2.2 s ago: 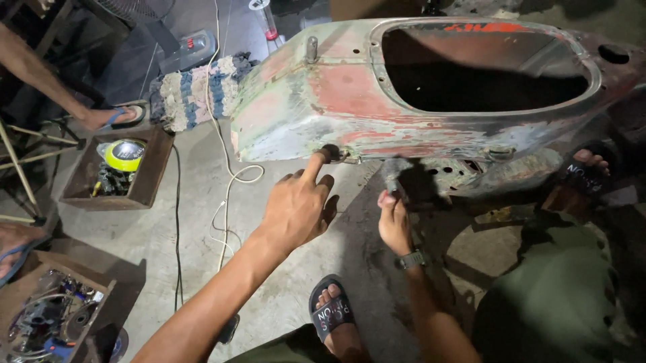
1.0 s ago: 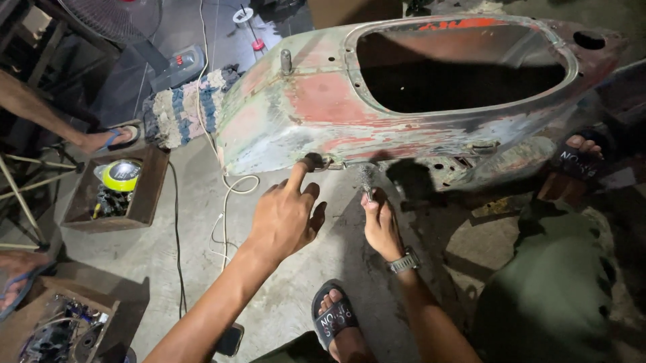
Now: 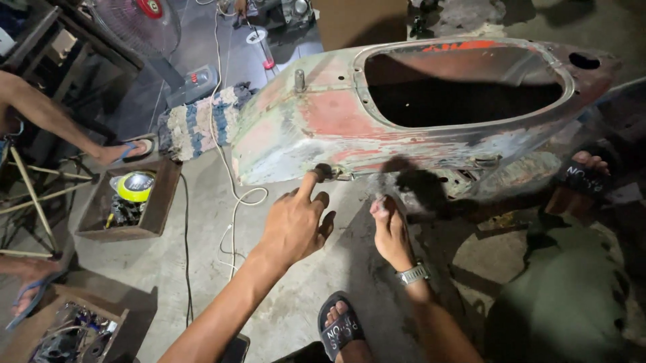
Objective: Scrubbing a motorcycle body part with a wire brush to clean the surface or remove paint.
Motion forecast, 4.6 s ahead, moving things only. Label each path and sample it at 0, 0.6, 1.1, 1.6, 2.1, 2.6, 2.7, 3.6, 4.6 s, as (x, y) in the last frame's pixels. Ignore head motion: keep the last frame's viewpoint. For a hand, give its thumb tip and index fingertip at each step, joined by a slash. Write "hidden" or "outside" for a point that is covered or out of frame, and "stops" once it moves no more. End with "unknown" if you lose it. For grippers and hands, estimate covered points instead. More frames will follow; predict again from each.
wire brush with red handle: (385, 194) (378, 195) (379, 197) (378, 197) (378, 195) (378, 197) (373, 201) (375, 200) (378, 198)
right hand: (382, 205)/(370, 210) (379, 207)/(367, 215) (375, 210)/(364, 216) stops

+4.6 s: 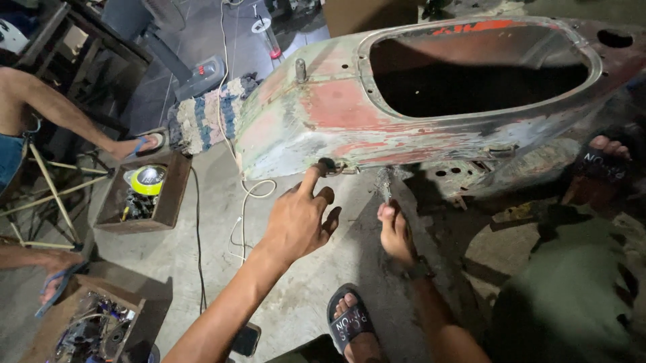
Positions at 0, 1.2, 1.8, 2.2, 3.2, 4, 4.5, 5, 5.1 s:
wire brush with red handle: (387, 192) (384, 189) (387, 183) (371, 193) (374, 201) (414, 183) (409, 183) (398, 196) (421, 188)
right hand: (384, 206)/(376, 213) (383, 202)/(371, 209) (385, 199)/(371, 204) (375, 208)/(366, 214) (379, 220)/(371, 225) (406, 189)/(382, 200) (400, 190)/(374, 202) (392, 207)/(369, 218) (405, 188)/(378, 206)

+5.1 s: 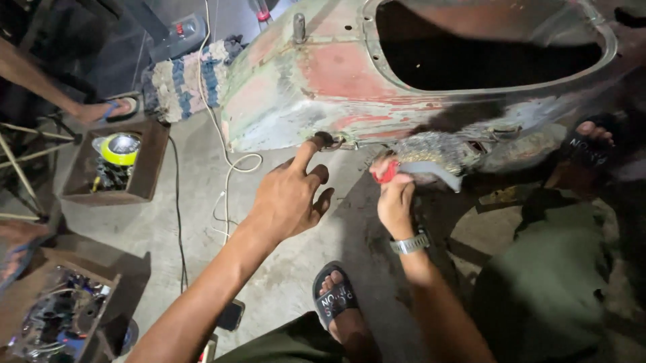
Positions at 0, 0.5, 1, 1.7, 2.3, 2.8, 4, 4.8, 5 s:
wire brush with red handle: (416, 164) (399, 171) (376, 182) (385, 179) (383, 175) (370, 192) (385, 174) (377, 154) (381, 183)
left hand: (329, 193)/(317, 182) (332, 194)/(319, 183) (333, 195)/(320, 182) (334, 197)/(322, 186) (331, 201)/(323, 180) (328, 205)/(323, 182) (331, 194)/(323, 178) (326, 197)/(322, 178) (320, 207)/(323, 179)
right hand: (400, 164)/(371, 183) (384, 182)/(367, 187) (365, 201)/(366, 208) (378, 188)/(362, 197) (377, 189)/(360, 196) (375, 207)/(364, 223) (381, 194)/(372, 202) (378, 174)/(372, 185) (383, 203)/(382, 208)

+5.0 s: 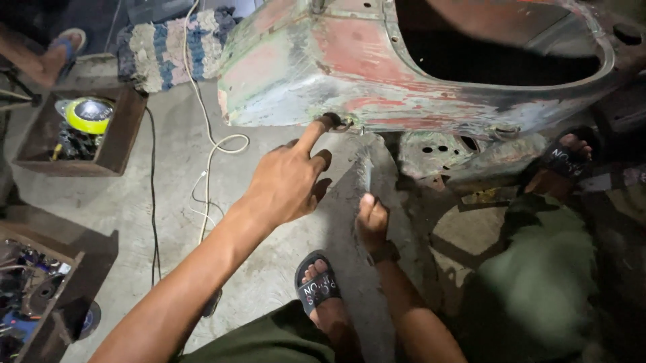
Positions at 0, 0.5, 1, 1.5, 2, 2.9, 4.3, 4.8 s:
wire brush with red handle: (365, 177) (363, 169) (374, 157) (374, 149) (385, 132) (375, 151) (394, 129) (416, 49)
left hand: (311, 196)/(318, 166) (310, 193)/(315, 162) (309, 197)/(321, 163) (321, 189)/(318, 164) (324, 184)/(317, 163) (326, 184)/(314, 165) (326, 192)/(332, 161) (324, 187)/(329, 158)
right hand: (366, 198)/(364, 203) (364, 190)/(360, 203) (371, 178)/(373, 177) (372, 167)/(370, 176) (380, 152)/(369, 170) (375, 175)/(365, 187) (395, 156)/(389, 171) (432, 93)/(413, 144)

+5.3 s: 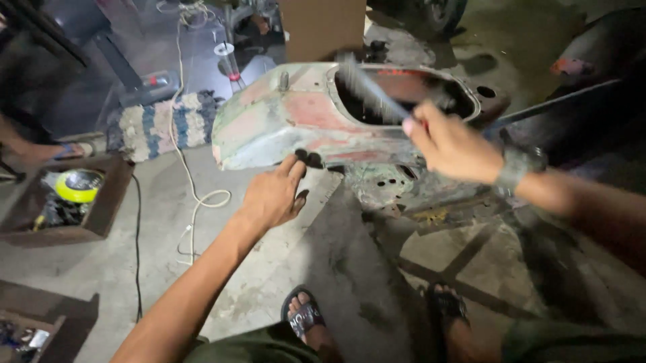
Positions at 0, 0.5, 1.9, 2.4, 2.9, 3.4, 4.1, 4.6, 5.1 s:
wire brush with red handle: (382, 98) (384, 128) (370, 189) (368, 181) (370, 184) (384, 174) (385, 176) (393, 157) (386, 180)
left hand: (302, 197)/(296, 176) (343, 174)/(330, 168) (331, 179)/(334, 161) (331, 184)/(334, 162) (335, 177)/(338, 158) (333, 173)/(340, 156) (336, 158)/(338, 154) (338, 159)/(339, 153) (336, 158)/(332, 156)
right hand: (413, 130)/(417, 128) (410, 149)/(417, 151) (387, 206)/(390, 202) (386, 193)/(388, 189) (396, 199)/(398, 190) (408, 176)/(413, 169) (409, 187)/(414, 182) (388, 193)/(388, 190) (389, 210)/(395, 217)

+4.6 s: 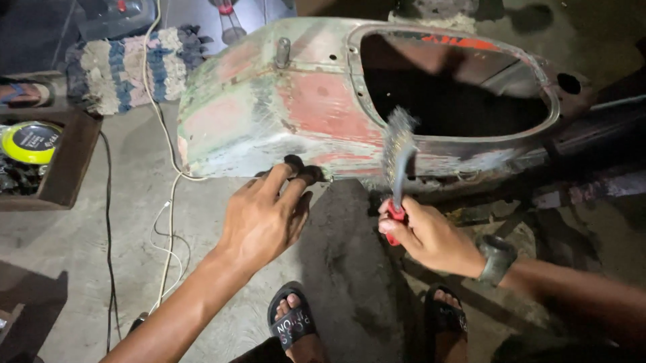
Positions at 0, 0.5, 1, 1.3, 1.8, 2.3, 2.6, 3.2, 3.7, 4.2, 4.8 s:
wire brush with red handle: (399, 171) (385, 200) (379, 189) (365, 189) (365, 172) (350, 175) (349, 179) (362, 173) (356, 179) (363, 168) (369, 158)
left hand: (306, 193)/(307, 185) (305, 188)/(298, 186) (302, 189)/(296, 188) (304, 186)/(297, 187) (306, 181)/(297, 179) (307, 179)/(299, 177) (305, 174)/(297, 177) (304, 180)/(295, 180) (305, 183)/(297, 178) (306, 188)/(298, 178) (307, 188)/(296, 184)
right hand: (383, 229)/(386, 219) (383, 249)/(391, 256) (383, 236)/(387, 257) (378, 235)/(387, 252) (375, 221)/(385, 233) (364, 219)/(375, 231) (362, 222)/(375, 236) (369, 221)/(374, 238) (357, 227)/(364, 251) (356, 221)/(359, 241) (362, 207)/(364, 229)

